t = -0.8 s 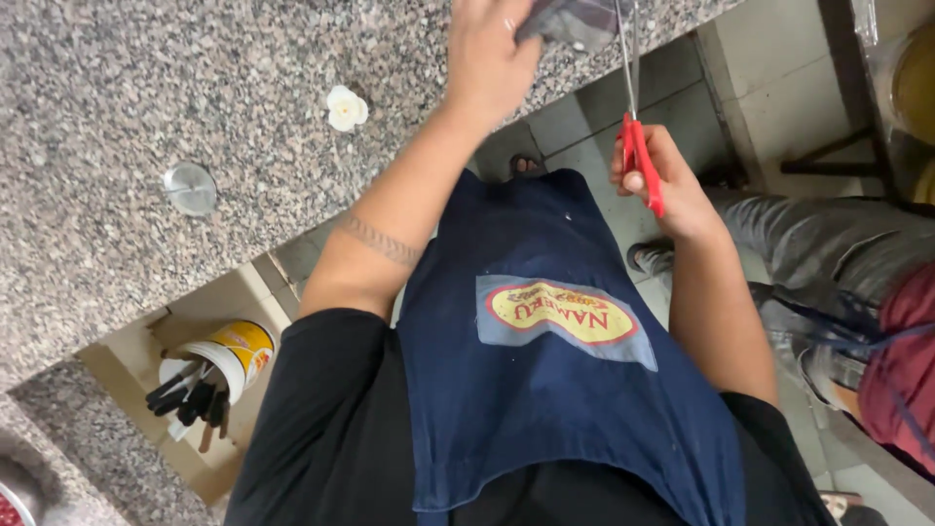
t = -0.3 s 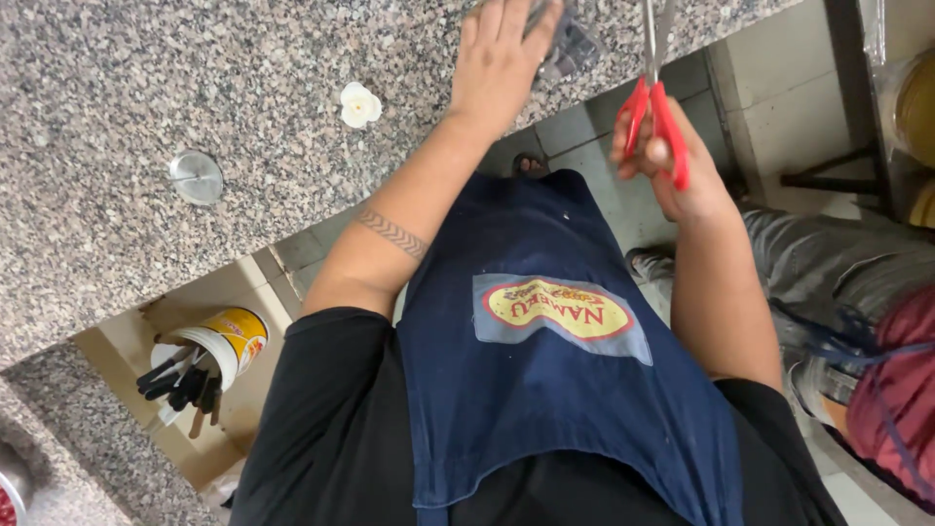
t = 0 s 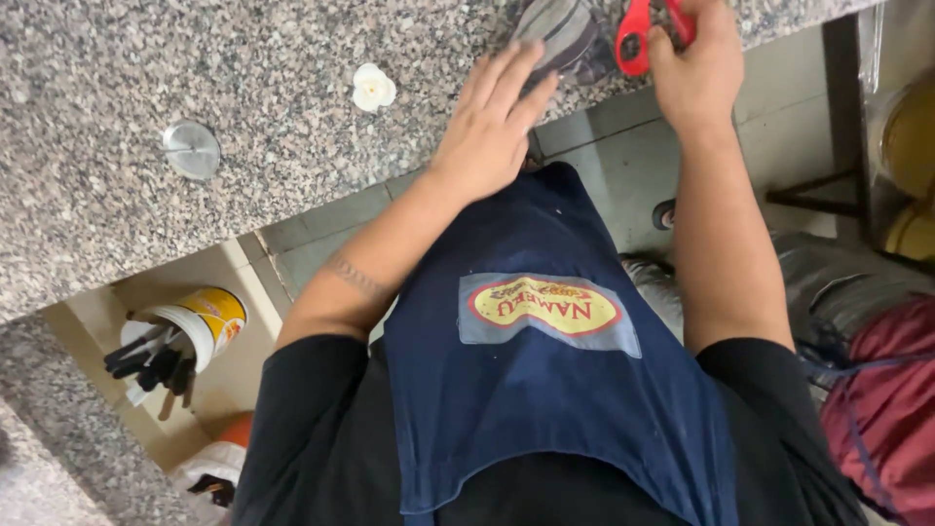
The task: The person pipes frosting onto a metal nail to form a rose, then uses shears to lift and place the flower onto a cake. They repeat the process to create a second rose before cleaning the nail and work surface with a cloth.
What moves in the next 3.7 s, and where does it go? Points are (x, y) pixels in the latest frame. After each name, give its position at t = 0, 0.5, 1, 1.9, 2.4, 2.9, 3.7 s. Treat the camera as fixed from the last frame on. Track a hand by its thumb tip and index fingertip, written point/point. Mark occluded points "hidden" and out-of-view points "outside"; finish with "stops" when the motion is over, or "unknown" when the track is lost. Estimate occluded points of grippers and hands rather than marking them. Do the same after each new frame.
red-handled scissors: (650, 12) outside stops
gray checked cloth: (562, 39) (519, 89) (521, 57) outside stops
left hand: (520, 129)/(553, 77) (392, 275)/(405, 251) (389, 295)/(411, 281) (463, 419)/(487, 403) (500, 368)/(501, 365) (547, 390)/(574, 371) outside
right hand: (659, 34)/(681, 11) (467, 113)/(470, 75) unknown

